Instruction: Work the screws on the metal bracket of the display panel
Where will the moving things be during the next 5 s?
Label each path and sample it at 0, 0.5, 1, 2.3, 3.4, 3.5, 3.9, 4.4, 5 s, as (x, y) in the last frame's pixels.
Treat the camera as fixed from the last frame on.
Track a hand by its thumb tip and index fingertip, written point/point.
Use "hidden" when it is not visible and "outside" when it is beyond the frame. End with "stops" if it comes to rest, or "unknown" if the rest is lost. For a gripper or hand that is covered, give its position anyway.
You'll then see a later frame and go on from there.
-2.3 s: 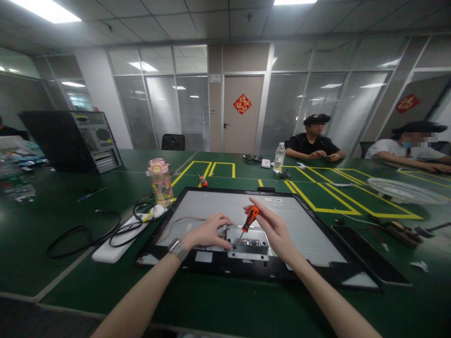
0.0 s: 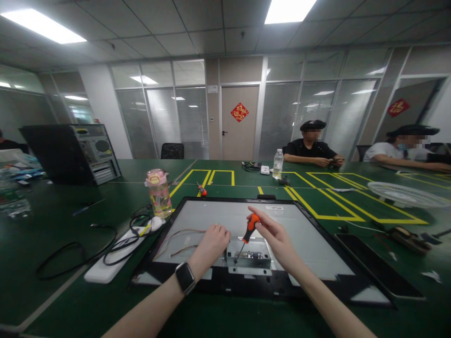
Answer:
left hand: (225, 237)/(227, 239) (226, 239)/(227, 240) (226, 239)/(227, 239) (231, 261)/(235, 236) (234, 258)/(237, 236) (233, 261)/(237, 235) (234, 260)/(237, 236) (231, 240)/(233, 234) (225, 238)/(225, 241)
right hand: (255, 223)/(248, 209) (255, 225)/(251, 213) (255, 225)/(248, 213) (258, 221)/(250, 214) (257, 225)/(250, 221) (257, 225)/(249, 218) (256, 224)/(249, 216) stops

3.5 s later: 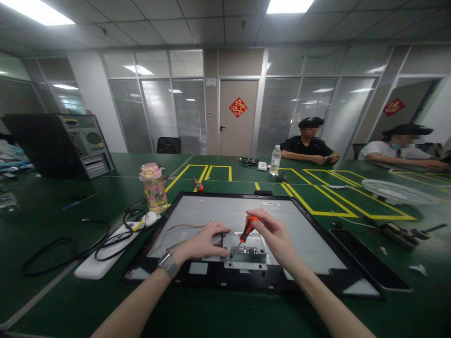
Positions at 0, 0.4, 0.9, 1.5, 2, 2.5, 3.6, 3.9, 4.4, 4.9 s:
left hand: (229, 256)/(233, 231) (230, 255)/(233, 232) (226, 235)/(229, 229) (220, 233)/(221, 236) (219, 234)/(222, 237) (224, 240)/(233, 232) (227, 252)/(235, 231) (229, 242)/(234, 232) (230, 254)/(234, 232) (230, 254)/(234, 232)

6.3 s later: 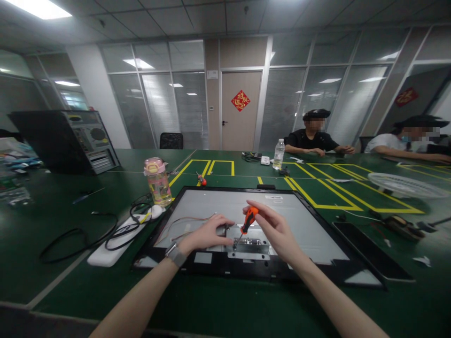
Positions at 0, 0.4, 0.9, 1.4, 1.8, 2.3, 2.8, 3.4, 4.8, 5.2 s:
orange and black screwdriver: (245, 226) (247, 225) (246, 224) (250, 227) (249, 224) (270, 214) (268, 217) (264, 223) stops
right hand: (255, 216)/(247, 202) (257, 214)/(248, 203) (254, 218)/(247, 202) (249, 220)/(251, 207) (254, 216)/(251, 204) (268, 200)/(271, 192) (266, 204)/(267, 195) (268, 204)/(259, 205) (261, 206)/(259, 205) (267, 205)/(257, 203)

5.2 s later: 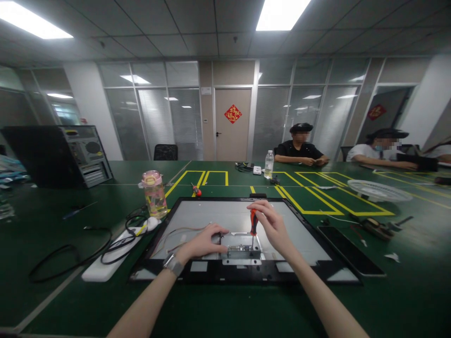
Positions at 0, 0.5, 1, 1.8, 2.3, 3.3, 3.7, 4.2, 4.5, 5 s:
orange and black screwdriver: (254, 227) (256, 226) (259, 232) stops
right hand: (257, 212)/(248, 211) (256, 213)/(250, 209) (263, 218)/(259, 218) (265, 215)/(259, 209) (263, 215)/(258, 210) (267, 217)/(262, 214) (267, 216)/(260, 210) (270, 216)/(261, 208) (265, 219)/(261, 212) (270, 217)/(262, 209)

